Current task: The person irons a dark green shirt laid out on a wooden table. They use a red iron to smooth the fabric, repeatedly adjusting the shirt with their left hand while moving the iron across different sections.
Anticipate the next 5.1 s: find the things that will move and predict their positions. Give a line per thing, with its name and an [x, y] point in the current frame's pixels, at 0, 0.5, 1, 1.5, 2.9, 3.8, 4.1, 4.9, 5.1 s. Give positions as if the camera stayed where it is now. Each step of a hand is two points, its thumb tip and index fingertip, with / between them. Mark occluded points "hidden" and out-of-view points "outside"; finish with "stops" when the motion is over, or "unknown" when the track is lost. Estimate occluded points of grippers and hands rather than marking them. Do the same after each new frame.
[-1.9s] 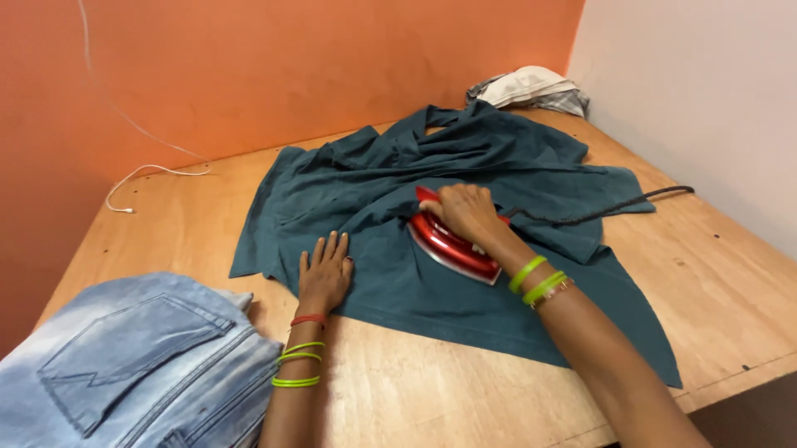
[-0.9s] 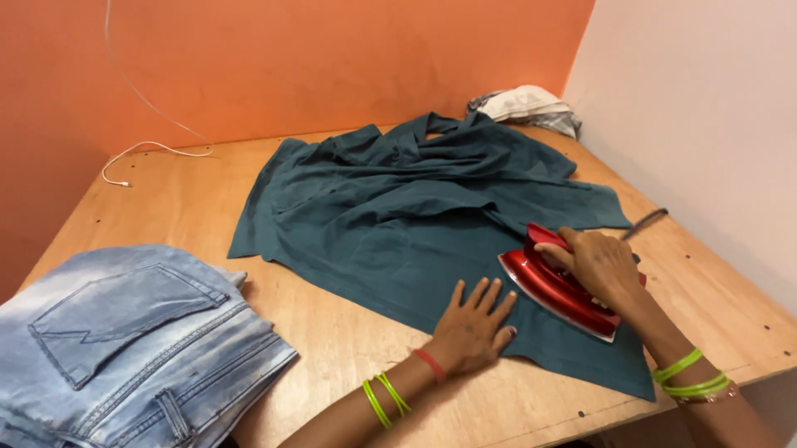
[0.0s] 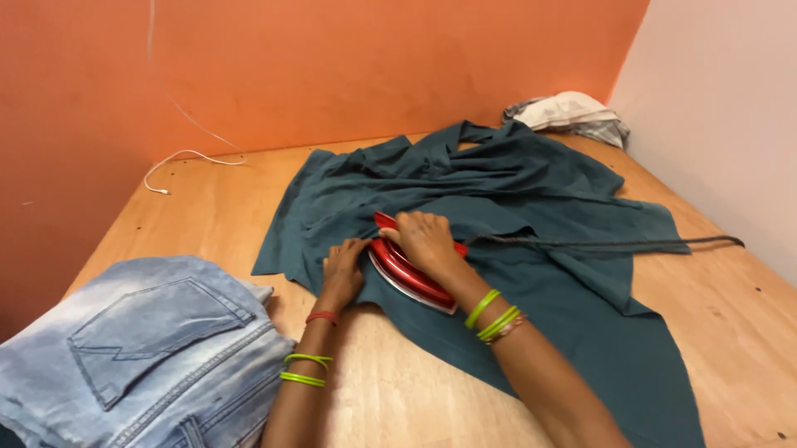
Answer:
red iron: [413, 269] [486, 336] [612, 367] [615, 390] [619, 395] [483, 266] [550, 247] [599, 261] [617, 253]
dark green shirt: [479, 249] [452, 245] [463, 249] [469, 252] [454, 266] [442, 278] [442, 271] [431, 267] [427, 263]
left hand: [351, 265]/[368, 241] [356, 261]/[356, 243] [490, 339]/[491, 303] [522, 428]/[514, 412] [432, 257]/[406, 225] [397, 286]/[375, 238] [391, 287]/[374, 240] [381, 283]/[367, 236] [379, 282]/[366, 235]
right hand: [378, 234]/[403, 229] [454, 330]/[467, 301] [570, 337]/[586, 314] [579, 371]/[587, 344] [588, 388]/[604, 357] [456, 253]/[468, 229] [524, 230]/[541, 215] [577, 230]/[607, 224] [598, 211]/[626, 217]

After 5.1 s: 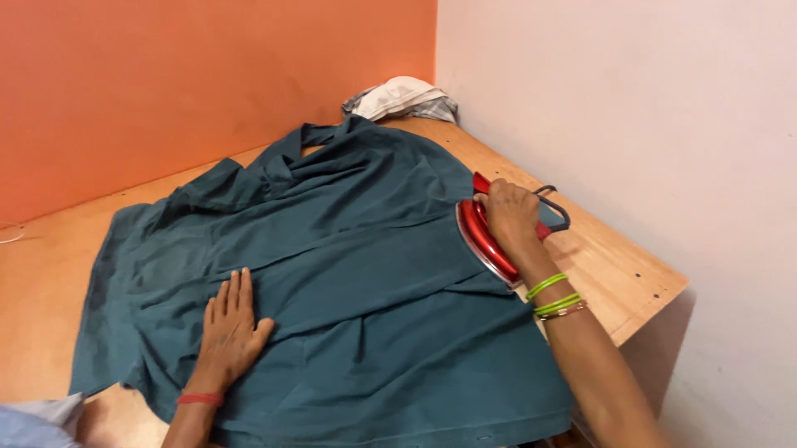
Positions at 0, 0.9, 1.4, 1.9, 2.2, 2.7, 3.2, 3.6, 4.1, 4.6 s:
red iron: [496, 233] [496, 226] [470, 233] [467, 257] [448, 220] [456, 236] [466, 240] [396, 270] [367, 217] [394, 228]
dark green shirt: [321, 284] [322, 283] [327, 288] [330, 285] [325, 278] [337, 278] [349, 283] stops
left hand: [269, 320]/[241, 271] [389, 262]/[365, 233] [392, 266]/[373, 240] [382, 266]/[373, 247] [387, 263]/[372, 240] [388, 263]/[359, 234] [327, 256]/[302, 236] [313, 260]/[290, 236] [314, 253]/[285, 238] [321, 262]/[288, 250]
right hand: [473, 197]/[496, 198] [473, 194]/[499, 192] [446, 198]/[468, 195] [443, 220]/[464, 217] [427, 185]/[445, 184] [436, 202]/[456, 196] [457, 208]/[480, 198] [365, 234]/[388, 219] [344, 184]/[360, 184] [369, 199]/[388, 188]

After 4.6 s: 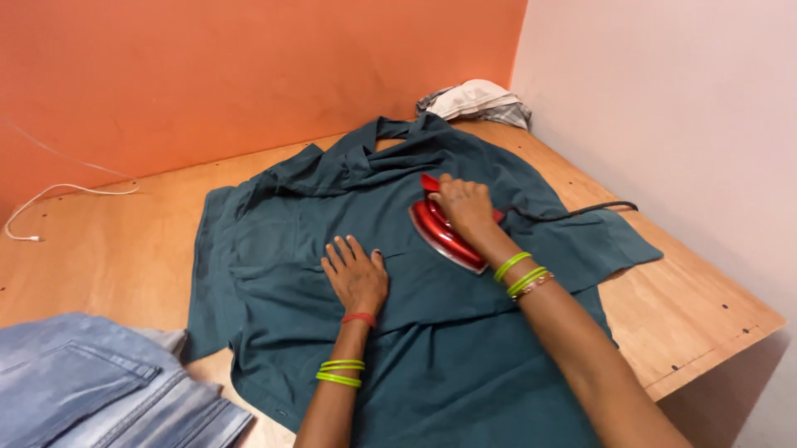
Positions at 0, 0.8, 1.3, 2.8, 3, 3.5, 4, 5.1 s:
red iron: [451, 229] [461, 224] [456, 203] [379, 202] [379, 230] [349, 207] [388, 240] [475, 201]
dark green shirt: [405, 281] [392, 274] [404, 274] [412, 265] [415, 269] [411, 266] [402, 265] [399, 256]
left hand: [377, 253]/[347, 237] [336, 221]/[325, 203] [335, 221]/[322, 202] [306, 223]/[301, 214] [305, 226]/[307, 211] [291, 206]/[295, 210] [299, 216]/[289, 202] [406, 214]/[395, 194]
right hand: [430, 197]/[450, 189] [440, 195]/[459, 190] [431, 178]/[449, 169] [344, 175]/[369, 173] [350, 224]/[368, 206] [310, 181]/[335, 178] [364, 243]/[381, 221] [450, 179]/[471, 169]

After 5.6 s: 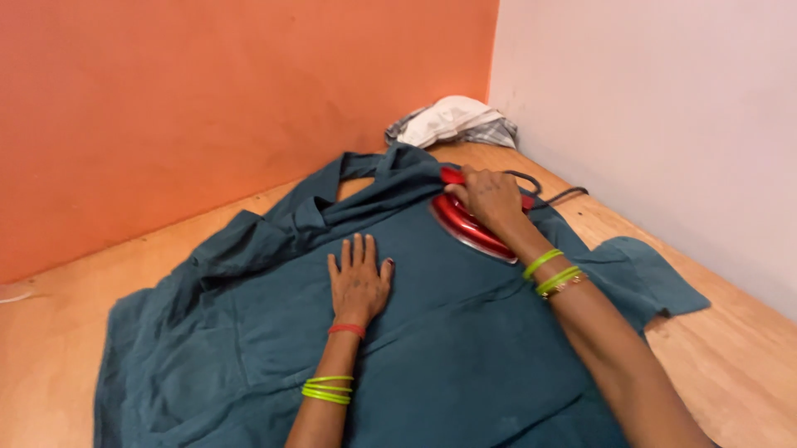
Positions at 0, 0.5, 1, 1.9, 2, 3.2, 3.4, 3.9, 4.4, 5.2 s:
red iron: [478, 220] [444, 237] [423, 269] [398, 277] [410, 296] [458, 338] [470, 295] [476, 233] [431, 300] [348, 335]
dark green shirt: [380, 314] [377, 314] [381, 316] [381, 327] [383, 327] [385, 340] [389, 335] [385, 334] [381, 340] [398, 345]
left hand: [387, 258]/[365, 234] [373, 249]/[355, 234] [347, 241]/[348, 234] [311, 230]/[329, 218] [314, 230]/[332, 219] [272, 317]/[250, 290] [275, 317]/[253, 291] [276, 317]/[253, 290] [278, 315]/[256, 288] [233, 317]/[237, 297]
right hand: [446, 189]/[470, 179] [404, 214]/[432, 203] [392, 264]/[403, 235] [359, 268]/[384, 244] [387, 305]/[403, 274] [428, 357]/[435, 310] [434, 286]/[456, 260] [442, 203]/[468, 193] [390, 287]/[412, 259] [299, 340]/[323, 300]

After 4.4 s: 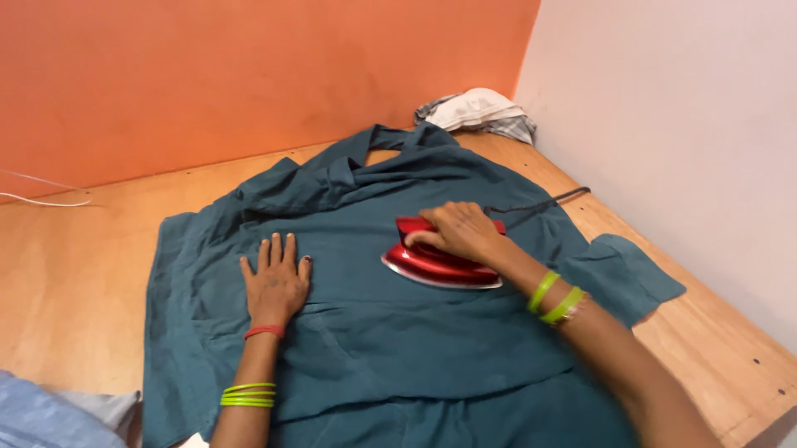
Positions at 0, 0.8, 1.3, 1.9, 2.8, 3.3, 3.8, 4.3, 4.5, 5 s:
red iron: [443, 259] [371, 275] [337, 240] [481, 257] [465, 253] [456, 193] [495, 252] [501, 211] [502, 210] [495, 211]
dark green shirt: [394, 292] [408, 298] [408, 294] [392, 298] [385, 291] [390, 280] [382, 283] [388, 284] [391, 285] [368, 296]
left hand: [307, 259]/[288, 234] [268, 255]/[273, 239] [264, 242]/[267, 237] [284, 255]/[277, 240] [296, 240]/[286, 236] [397, 226]/[381, 202] [385, 224]/[368, 203] [461, 274]/[449, 253] [502, 312]/[510, 303] [161, 202]/[155, 197]
right hand: [409, 242]/[430, 223] [330, 272]/[352, 245] [290, 220]/[317, 209] [453, 235]/[478, 221] [438, 241]/[462, 220] [429, 165]/[453, 164] [469, 234]/[492, 222] [477, 172]/[500, 174] [475, 173]/[498, 175] [471, 179]/[494, 179]

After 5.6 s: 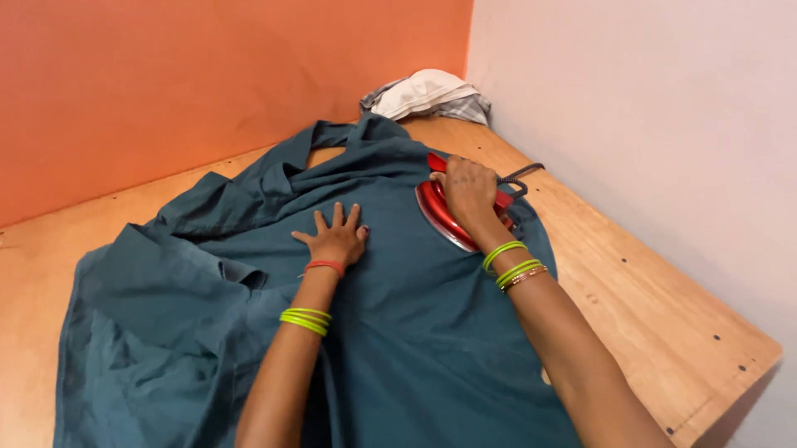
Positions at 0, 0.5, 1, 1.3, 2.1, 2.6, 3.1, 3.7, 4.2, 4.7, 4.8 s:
red iron: [458, 208] [450, 189] [449, 181] [443, 218] [461, 324] [429, 237] [425, 275] [445, 231] [432, 255] [508, 272] [524, 263]
dark green shirt: [326, 304] [327, 294] [330, 286] [330, 293] [335, 292] [330, 293] [324, 293] [321, 280] [317, 273] [342, 293] [358, 281]
left hand: [369, 228]/[357, 207] [338, 200]/[331, 181] [382, 231]/[378, 206] [379, 225]/[375, 199] [373, 206]/[361, 185] [382, 220]/[384, 215] [324, 309]/[324, 276] [424, 373]/[430, 341] [491, 382]/[493, 378] [435, 340]/[437, 313] [357, 326]/[342, 285]
right hand: [431, 175]/[457, 173] [420, 158]/[445, 156] [418, 153]/[442, 149] [418, 199]/[439, 185] [430, 314]/[452, 286] [391, 204]/[412, 193] [392, 269]/[407, 234] [408, 207]/[442, 196] [394, 251]/[414, 224] [468, 243]/[505, 231] [481, 234]/[519, 223]

